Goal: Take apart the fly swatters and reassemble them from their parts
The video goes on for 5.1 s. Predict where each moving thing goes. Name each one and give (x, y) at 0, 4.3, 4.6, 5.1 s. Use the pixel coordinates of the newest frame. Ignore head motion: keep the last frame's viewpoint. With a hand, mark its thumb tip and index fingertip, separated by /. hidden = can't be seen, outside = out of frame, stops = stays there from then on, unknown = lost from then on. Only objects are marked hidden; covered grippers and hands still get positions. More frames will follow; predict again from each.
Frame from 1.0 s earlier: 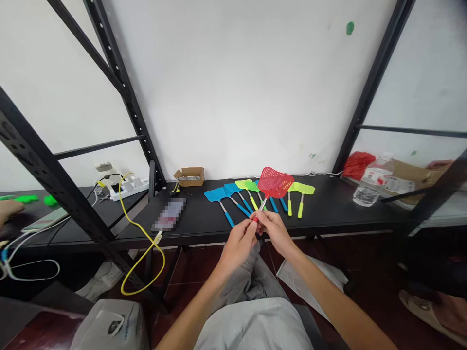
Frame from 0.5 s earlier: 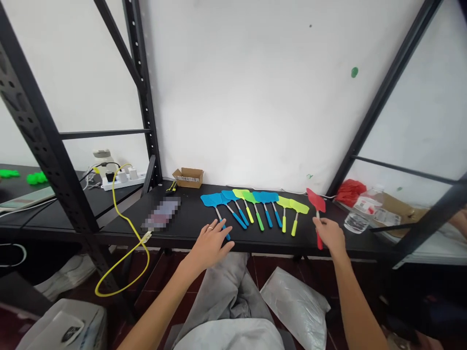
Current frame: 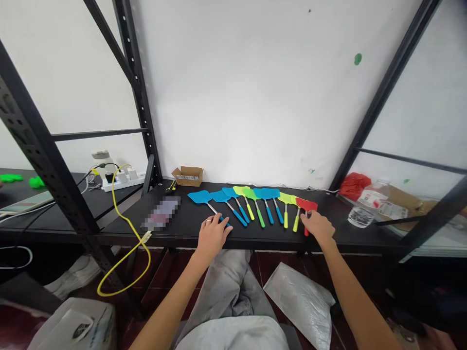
red fly swatter head: (306, 205) (296, 201) (296, 201) (279, 197)
red handle grip: (306, 231) (289, 226) (289, 226) hidden
yellow handle grip: (296, 224) (296, 224) (296, 224) (277, 222)
blue fly swatter head: (273, 193) (273, 193) (273, 193) (263, 190)
blue fly swatter: (266, 204) (266, 204) (266, 204) (257, 200)
yellow fly swatter: (246, 200) (246, 200) (246, 200) (234, 198)
left hand: (229, 226)/(229, 219) (246, 283)/(247, 285) (276, 262)/(283, 261) unknown

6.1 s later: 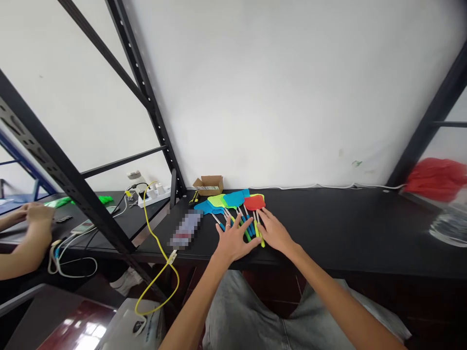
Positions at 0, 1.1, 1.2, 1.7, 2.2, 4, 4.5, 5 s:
red fly swatter head: (255, 202) (307, 182) (302, 182) (308, 183) (339, 163) (249, 186) (267, 205) (296, 212)
red handle grip: hidden (290, 222) (292, 221) (304, 218) (292, 229) (267, 222) stops
metal rod: hidden (297, 203) (296, 202) (304, 200) (330, 202) (310, 239) (303, 235) (311, 237)
left hand: (259, 240)/(253, 219) (287, 229)/(280, 227) (297, 227)/(287, 231) (301, 211)/(304, 230) (295, 234)/(299, 258) (265, 188)/(265, 200) (276, 212)/(274, 219) unknown
right hand: (260, 223)/(258, 209) (297, 206)/(293, 215) (298, 203)/(294, 214) (304, 194)/(304, 206) (327, 184)/(328, 191) (307, 234)/(313, 250) (292, 211)/(292, 209) (305, 208)/(304, 199)

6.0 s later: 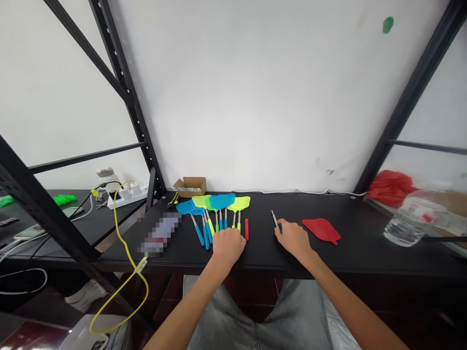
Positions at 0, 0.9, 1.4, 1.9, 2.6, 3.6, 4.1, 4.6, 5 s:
metal rod: (277, 223) (284, 229) stops
yellow fly swatter head: (242, 202) (290, 186) (293, 194) (284, 197) (272, 201) (269, 199) (282, 191) (323, 225) (323, 225)
yellow handle grip: hidden (281, 221) (251, 220) hidden hidden hidden hidden (266, 227) (266, 227)
metal rod: hidden hidden (309, 230) (302, 233) (294, 237) (298, 247) (307, 248) (302, 257) (291, 236)
left hand: (238, 237)/(235, 245) (281, 226)/(285, 246) (253, 230)/(248, 229) (249, 223)/(246, 220) (256, 228)/(255, 222) (279, 209)/(281, 222) (286, 200)/(287, 208) (311, 210)/(300, 207) (238, 228)/(234, 224)
right hand: (278, 229)/(279, 225) (285, 195)/(282, 205) (298, 208)/(297, 210) unknown

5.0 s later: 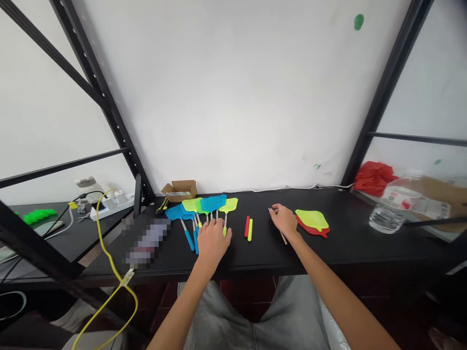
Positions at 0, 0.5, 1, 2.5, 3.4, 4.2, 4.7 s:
metal rod: (267, 228) (267, 228) (267, 228) (262, 219) (265, 225) stops
metal rod: (282, 233) (260, 233) hidden (269, 220) (273, 229) stops
yellow fly swatter head: (229, 204) (229, 202) (236, 198) (253, 187) (271, 176) (282, 188) (244, 219)
yellow handle grip: (225, 231) (224, 231) (233, 229) (248, 220) (263, 221) (236, 225) (230, 226)
metal rod: hidden (223, 220) (230, 217) (244, 208) (257, 203) (291, 233) (269, 277)
left hand: (228, 230)/(224, 226) (225, 233)/(222, 241) (234, 232)/(232, 238) (250, 222)/(248, 230) (265, 227)/(262, 234) (242, 229)/(237, 231) (259, 231)/(266, 240)
right hand: (272, 210)/(272, 207) (259, 221)/(268, 210) (247, 232)/(256, 213) (268, 223)/(268, 216) (267, 201)/(259, 204) (295, 207)/(291, 204) (260, 241)/(262, 257)

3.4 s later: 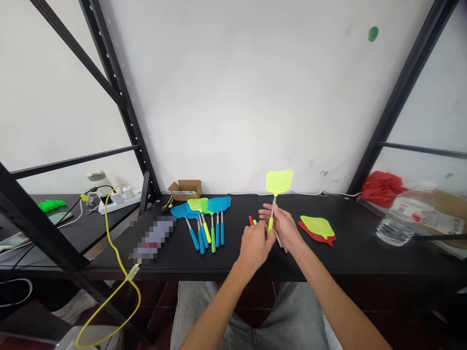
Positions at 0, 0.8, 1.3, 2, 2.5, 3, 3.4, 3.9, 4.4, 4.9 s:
yellow fly swatter head: (279, 181) (289, 193) (253, 222) (248, 194) (312, 224) stops
yellow handle grip: (271, 225) (242, 227) (236, 228) (229, 229) (229, 229) (233, 225) (247, 225) (229, 229) stops
metal rod: (274, 205) (300, 239) (292, 274) (320, 295) (333, 299) (301, 238) (276, 229) (284, 226) stops
blue fly swatter head: (223, 202) (223, 202) (223, 202) (223, 202) (223, 202) (223, 202) (223, 202) (223, 204) (235, 202) (250, 189)
blue handle grip: (223, 234) (223, 234) (223, 234) (223, 234) (223, 234) (223, 234) (223, 234) (229, 231) (235, 228) (247, 221)
metal rod: hidden hidden hidden hidden hidden hidden hidden hidden (235, 216) (248, 208)
left hand: (271, 232)/(268, 238) (248, 232)/(243, 233) (267, 234)/(273, 244) (261, 202)/(264, 212) (316, 233)/(300, 230) (258, 239)/(251, 227) (257, 240)/(254, 229) (227, 230)/(221, 234) (236, 230)/(232, 238) (248, 224)/(245, 233)
right hand: (275, 205)/(266, 207) (303, 213)/(298, 210) (267, 245)/(268, 261) (303, 255)/(306, 274) (326, 263)/(317, 269) (290, 224)/(287, 212) (286, 229)/(284, 218) (288, 228)/(283, 222) (279, 229)/(274, 225) (280, 227)/(276, 223)

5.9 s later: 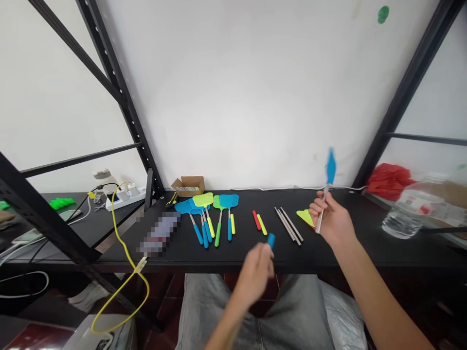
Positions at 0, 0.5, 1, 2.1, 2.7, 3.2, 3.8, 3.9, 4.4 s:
blue fly swatter head: (331, 166) (253, 214) (219, 197) (322, 217) (316, 220) stops
blue handle grip: (271, 240) (257, 231) (247, 224) stops
metal rod: (322, 211) (292, 279) (305, 265) (272, 229) hidden hidden hidden hidden hidden
blue fly swatter: (229, 213) (229, 213) (229, 213) (229, 213) (245, 204) (293, 207) (289, 203) (290, 202) (279, 208)
left hand: (268, 244)/(272, 257) (265, 227)/(266, 233) (236, 202)/(236, 213) (229, 236)/(221, 241) (239, 233)/(239, 240) (287, 239)/(288, 263) (283, 238)/(284, 259) (283, 238)/(285, 259) (283, 230)/(281, 249)
right hand: (320, 195)/(318, 197) (271, 234)/(269, 249) (280, 229)/(278, 239) (330, 212)/(335, 207) (280, 213)/(274, 213) (291, 204)/(291, 210) (289, 198)/(290, 206) (289, 197)/(290, 205) (278, 205)/(277, 213)

